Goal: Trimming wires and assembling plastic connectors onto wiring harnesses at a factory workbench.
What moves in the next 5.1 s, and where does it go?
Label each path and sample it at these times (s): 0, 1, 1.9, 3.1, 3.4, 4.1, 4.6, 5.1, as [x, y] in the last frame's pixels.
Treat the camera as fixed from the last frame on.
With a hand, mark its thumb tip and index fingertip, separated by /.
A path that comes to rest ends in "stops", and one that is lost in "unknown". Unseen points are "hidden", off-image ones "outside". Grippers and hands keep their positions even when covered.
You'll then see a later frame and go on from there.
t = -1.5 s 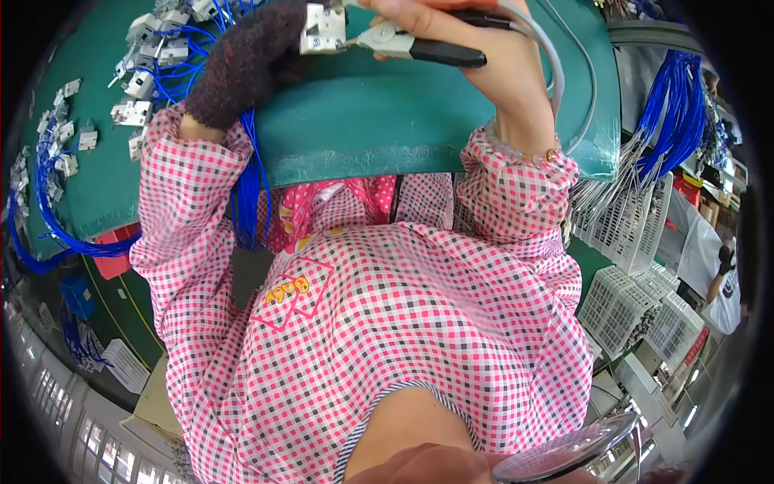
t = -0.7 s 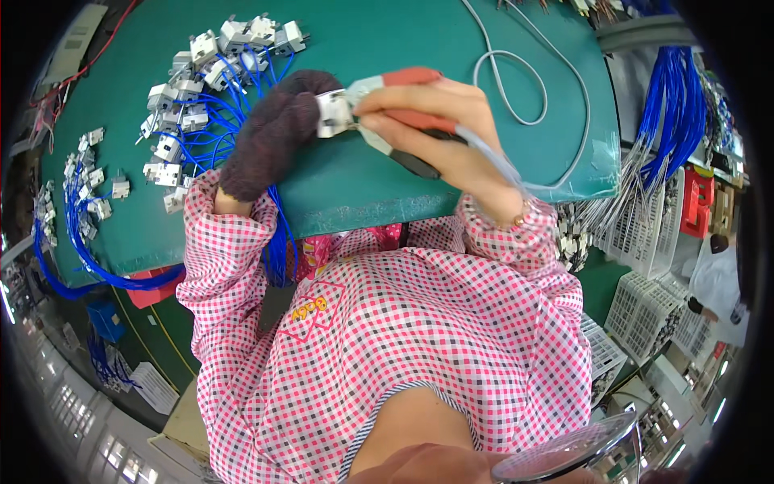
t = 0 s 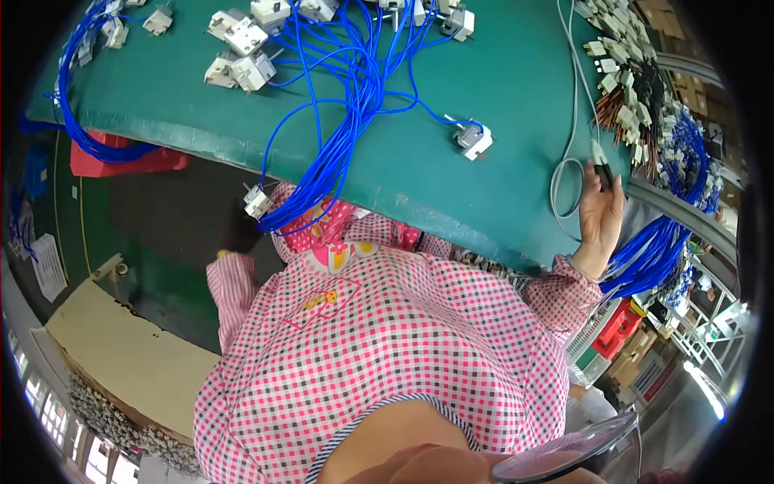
bundle of blue wires with white connectors: [345, 139] [317, 169] [522, 209] [478, 267] [417, 251] [449, 252] [509, 273] [464, 256]
red-handled test clip: [596, 139] [584, 156] stops
black-handled test clip: [602, 167] hidden [555, 193] stops
left hand: [225, 208]/[246, 213] [53, 362]/[47, 340] [413, 143]/[454, 83] [561, 215]/[582, 168] [406, 186]/[433, 154] [537, 176]/[560, 144] [578, 198]/[590, 160] [532, 187]/[558, 163]
right hand: [610, 172]/[599, 157] [576, 203]/[581, 185] [650, 151]/[641, 109] [623, 205]/[635, 201] [618, 204]/[626, 210] [582, 143]/[588, 141] [635, 211]/[645, 174] [583, 164]/[584, 167]

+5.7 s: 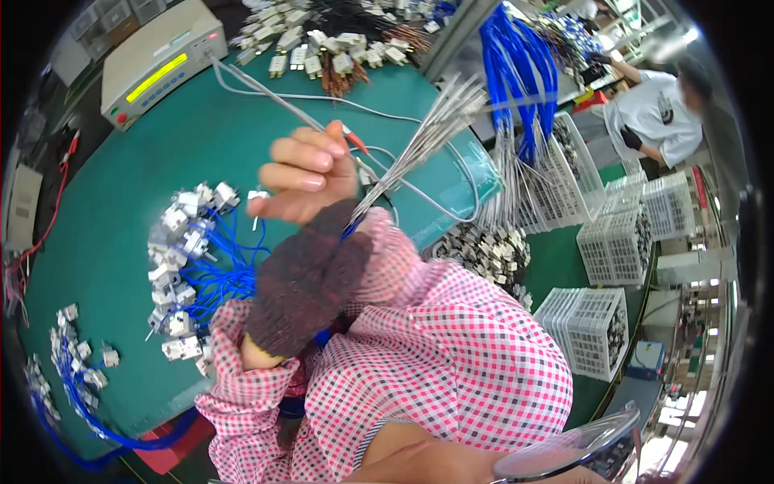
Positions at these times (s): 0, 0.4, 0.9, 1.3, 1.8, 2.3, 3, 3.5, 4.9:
bundle of blue wires with white connectors: [236, 282] [237, 285] [250, 283] [230, 284] [245, 281] [244, 281] [328, 328] [429, 342] [600, 144]
left hand: [341, 245]/[338, 214] [360, 246]/[355, 212] [361, 237]/[348, 206] [337, 230]/[329, 200] [353, 259]/[363, 229] [340, 236]/[343, 191] [290, 384]/[286, 373] [171, 274]/[197, 238] [629, 87]/[630, 89]
right hand: [330, 123]/[328, 155] [394, 154]/[382, 143] [343, 142]/[330, 126] [409, 141]/[404, 113] [326, 130]/[309, 126] [355, 200]/[344, 193] [645, 205]/[627, 245] [642, 395]/[632, 392] [602, 345]/[590, 350]

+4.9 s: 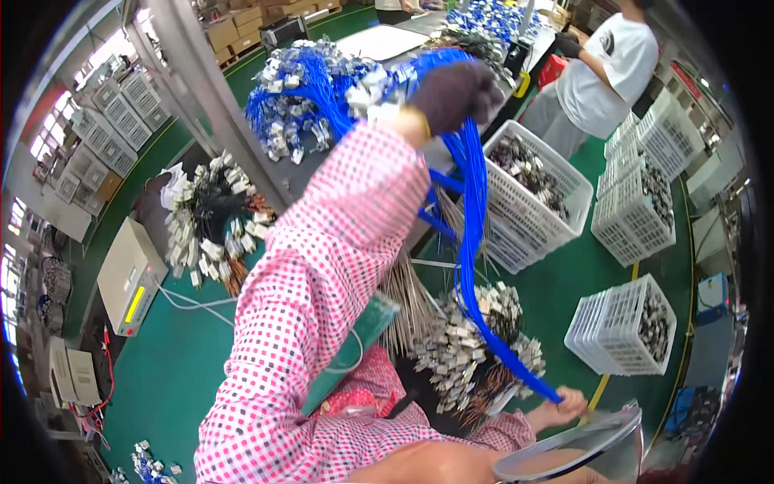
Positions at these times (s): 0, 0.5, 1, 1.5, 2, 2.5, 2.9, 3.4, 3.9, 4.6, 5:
bundle of blue wires with white connectors: [472, 218] [393, 124] [285, 372] stops
left hand: [484, 97]/[490, 98] [359, 84]/[357, 74] [256, 359]/[250, 351] [198, 456]/[190, 456] stops
right hand: [585, 400]/[570, 409] [475, 236]/[469, 246] [354, 282]/[340, 268] [336, 446]/[331, 436] [335, 441]/[326, 434] [327, 439]/[319, 430] [332, 421]/[324, 418] [353, 420]/[346, 419] [345, 431]/[344, 430] [323, 436]/[323, 433] [327, 436]/[323, 424]

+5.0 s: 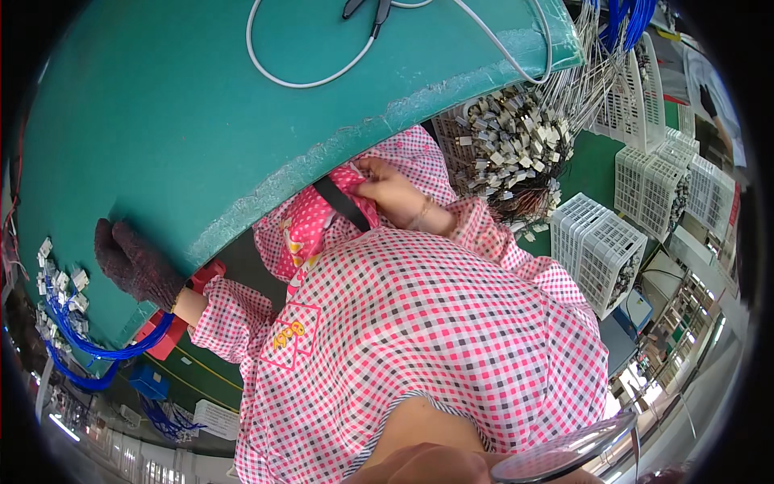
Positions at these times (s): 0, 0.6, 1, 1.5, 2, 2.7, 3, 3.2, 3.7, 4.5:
right hand: [354, 190]/[347, 169] [357, 185]/[372, 177] [374, 202]/[356, 201] [380, 171]/[383, 161] [327, 196]/[326, 176] [374, 173]/[382, 158] [334, 198]/[350, 193] [337, 202]/[329, 200] [321, 189]/[321, 172] [404, 166]/[412, 133]

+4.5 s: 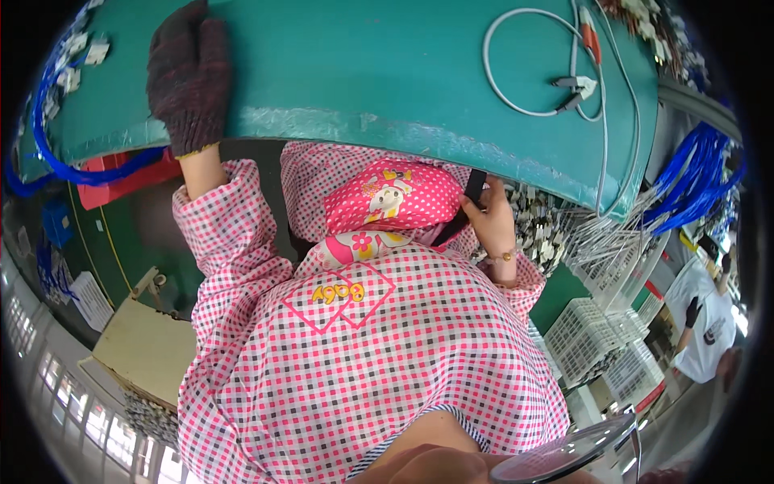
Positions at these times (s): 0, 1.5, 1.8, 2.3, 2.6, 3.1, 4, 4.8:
bundle of blue wires with white connectors: [40, 133] [40, 133] [40, 133] [40, 133] [40, 133] [40, 133] [54, 96] [246, 16]
left hand: [214, 20]/[200, 5] [211, 23]/[204, 4] [221, 21]/[218, 1] [222, 23]/[217, 4] [225, 19]/[211, 3] [186, 39]/[175, 25] [84, 85]/[81, 83] [196, 93]/[126, 126]
right hand: [458, 198]/[478, 179] [440, 205]/[446, 177] [428, 201]/[435, 180] [431, 173]/[445, 173] [417, 169]/[411, 163] [429, 183]/[433, 168] [489, 42]/[495, 17] [299, 50]/[270, 85]

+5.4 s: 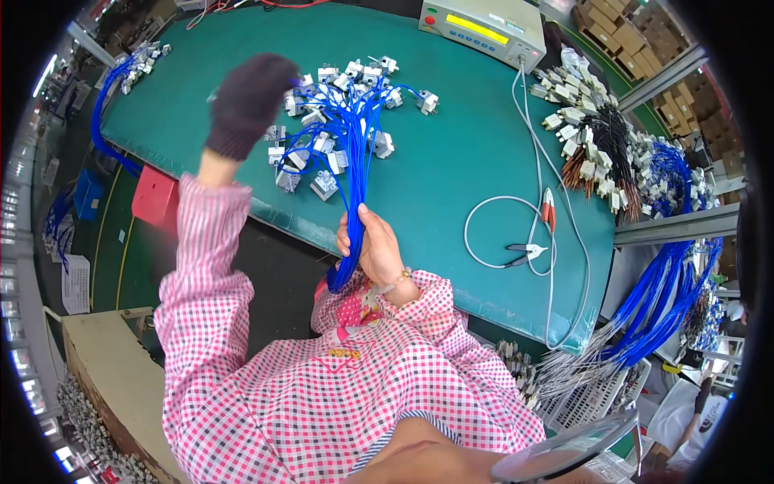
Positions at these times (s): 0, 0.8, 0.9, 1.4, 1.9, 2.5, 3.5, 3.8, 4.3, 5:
bundle of blue wires with white connectors: [358, 181] [373, 174] [380, 173] [435, 174] [425, 167] [414, 159] stops
red-handled test clip: [548, 211] [548, 211] [548, 211] [548, 211] [548, 211] [548, 211] [572, 206] [542, 222] [476, 254] hidden
black-handled test clip: [526, 253] [526, 253] [526, 253] [526, 253] [526, 253] [526, 253] [526, 253] [526, 253] [494, 250] [450, 246]
left hand: [281, 96]/[290, 81] [323, 121]/[317, 95] [332, 107]/[338, 81] [384, 175]/[386, 153] [472, 132]/[491, 149] [448, 137]/[463, 147] [401, 141]/[416, 141] [386, 149]/[400, 146] [378, 149]/[390, 142] [397, 167]/[407, 156]
right hand: [365, 204]/[343, 221] [378, 200]/[365, 230] [385, 200]/[369, 229] [434, 155]/[400, 173] unknown

